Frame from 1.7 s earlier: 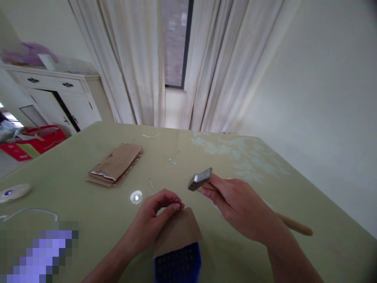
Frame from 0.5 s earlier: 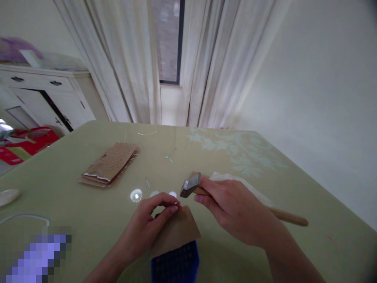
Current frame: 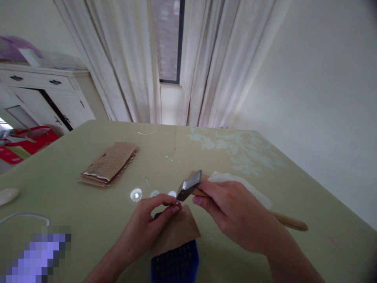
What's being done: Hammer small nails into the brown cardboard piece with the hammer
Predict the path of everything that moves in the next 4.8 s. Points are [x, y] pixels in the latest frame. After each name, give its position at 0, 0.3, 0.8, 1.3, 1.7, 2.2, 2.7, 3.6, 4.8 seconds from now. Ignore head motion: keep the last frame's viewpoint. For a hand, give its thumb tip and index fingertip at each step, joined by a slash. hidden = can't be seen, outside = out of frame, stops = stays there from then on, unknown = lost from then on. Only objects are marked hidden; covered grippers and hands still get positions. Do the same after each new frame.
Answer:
hammer with wooden handle: [237, 204] [236, 206] [242, 209] [242, 211] [241, 210] [240, 207] [239, 211] [235, 209] [240, 203]
left hand: [176, 206]/[180, 208] [177, 206]/[181, 207] [178, 207]/[183, 207] [178, 208]/[183, 209] [178, 209]/[180, 214] [179, 220]/[183, 202] [181, 225]/[184, 210] [179, 225]/[182, 214] [145, 182]/[147, 186]
right hand: [196, 197]/[195, 200] [193, 200]/[194, 203] [194, 202]/[195, 207] [193, 202]/[196, 208] [194, 204]/[197, 210] [195, 201]/[194, 205] [192, 205]/[195, 211] [188, 209]/[192, 212] [194, 197]/[196, 201]

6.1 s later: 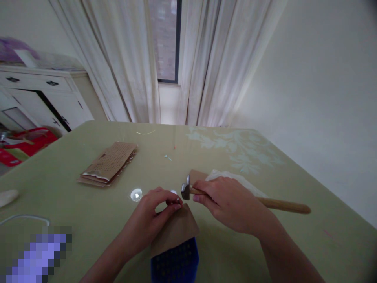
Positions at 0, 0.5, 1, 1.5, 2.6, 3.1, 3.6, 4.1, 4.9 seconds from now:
hammer with wooden handle: [242, 199] [238, 197] [240, 203] [239, 202] [238, 201] [240, 204] [240, 201] [236, 202] [233, 203]
small steel nail: [180, 202] [180, 205] [181, 206] [181, 206] [182, 208] [182, 210] [182, 212] [182, 212] hidden
left hand: [178, 203]/[180, 206] [177, 204]/[182, 208] [178, 206]/[182, 210] [178, 206]/[183, 210] [179, 208]/[186, 213] [180, 209]/[186, 216] [180, 233]/[182, 204] [181, 227]/[184, 213] [182, 230]/[187, 213]
right hand: [195, 196]/[199, 199] [196, 190]/[193, 195] [196, 198]/[195, 204] [195, 196]/[192, 201] [195, 199]/[195, 205] [196, 201]/[198, 207] [199, 197]/[196, 202] [195, 201]/[194, 207] [191, 207]/[190, 211]

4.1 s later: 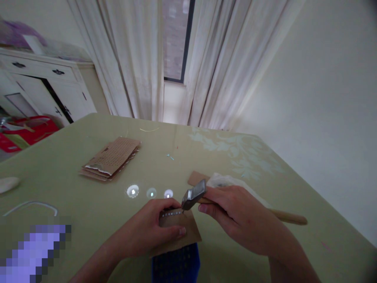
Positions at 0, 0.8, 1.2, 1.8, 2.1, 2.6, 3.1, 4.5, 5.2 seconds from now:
hammer with wooden handle: [242, 208] [237, 208] [238, 209] [233, 209] [224, 201] [218, 214] [226, 210] [225, 207] [225, 207]
brown cardboard piece: [176, 232] [176, 232] [176, 231] [175, 230] [176, 230] [176, 228] [174, 227] [172, 230] [175, 250]
bunch of small steel nails: [170, 214] [170, 214] [170, 214] [167, 214] [169, 215] [171, 212] [173, 212] [167, 212] [169, 235]
left hand: [183, 229]/[185, 214] [184, 231]/[188, 214] [183, 231]/[187, 215] [184, 231]/[185, 216] [185, 229]/[183, 207] [168, 246]/[175, 209] [165, 243]/[173, 207] [158, 221]/[165, 211] [160, 230]/[168, 232]
right hand: [200, 204]/[198, 209] [194, 209]/[193, 212] [194, 209]/[193, 212] [190, 210]/[191, 215] [195, 186]/[191, 188] [196, 193]/[191, 184] [206, 187]/[202, 180] [188, 216]/[190, 215] [175, 232]/[184, 221]

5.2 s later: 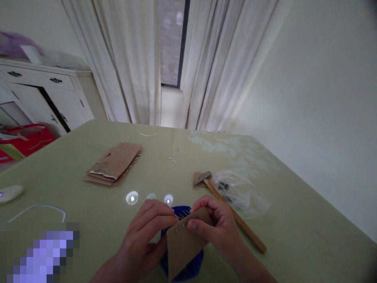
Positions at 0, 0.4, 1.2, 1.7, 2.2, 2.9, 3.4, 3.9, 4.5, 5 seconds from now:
brown cardboard piece: [187, 241] [189, 236] [183, 217] [184, 205] [185, 197] [181, 193] [178, 210] [172, 218] [177, 212] [174, 222]
blue plastic basket: [181, 244] [182, 248] [181, 230] stops
bunch of small steel nails: [181, 227] [182, 223] [174, 204] [168, 200] [150, 190] [138, 184] stops
left hand: [170, 226]/[178, 227] [171, 217]/[177, 220] [162, 202]/[172, 205] [159, 202]/[166, 192] unknown
right hand: [186, 226]/[192, 217] [189, 219]/[193, 211] [176, 207]/[183, 200] [177, 196]/[183, 194] [180, 187]/[184, 187] [180, 182]/[182, 180] [176, 195]/[179, 191] [169, 206]/[174, 200] [173, 199]/[178, 196] [168, 213]/[169, 211]

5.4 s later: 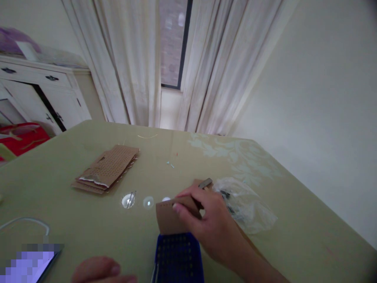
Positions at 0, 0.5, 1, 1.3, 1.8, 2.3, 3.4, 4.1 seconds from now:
brown cardboard piece: [177, 216] [177, 209] [172, 219] [163, 245] [160, 249] [169, 226] [174, 195] [171, 207]
right hand: [176, 207]/[175, 208] [182, 196]/[178, 194] [178, 202]/[174, 200] [166, 221]/[171, 214] [162, 235]/[173, 221] [174, 208]/[181, 209] [181, 192]/[183, 194] [180, 197]/[176, 196]

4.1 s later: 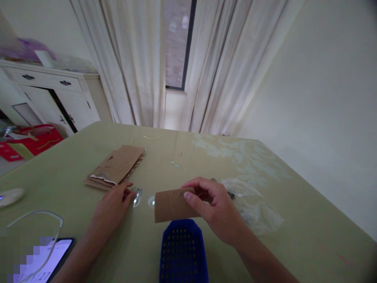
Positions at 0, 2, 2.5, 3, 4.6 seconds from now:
brown cardboard piece: [176, 204] [176, 210] [178, 214] [169, 219] [177, 200]
right hand: [184, 195]/[180, 194] [191, 188]/[190, 188] [194, 190]/[191, 189] [184, 197]/[182, 195] [189, 185]/[189, 186]

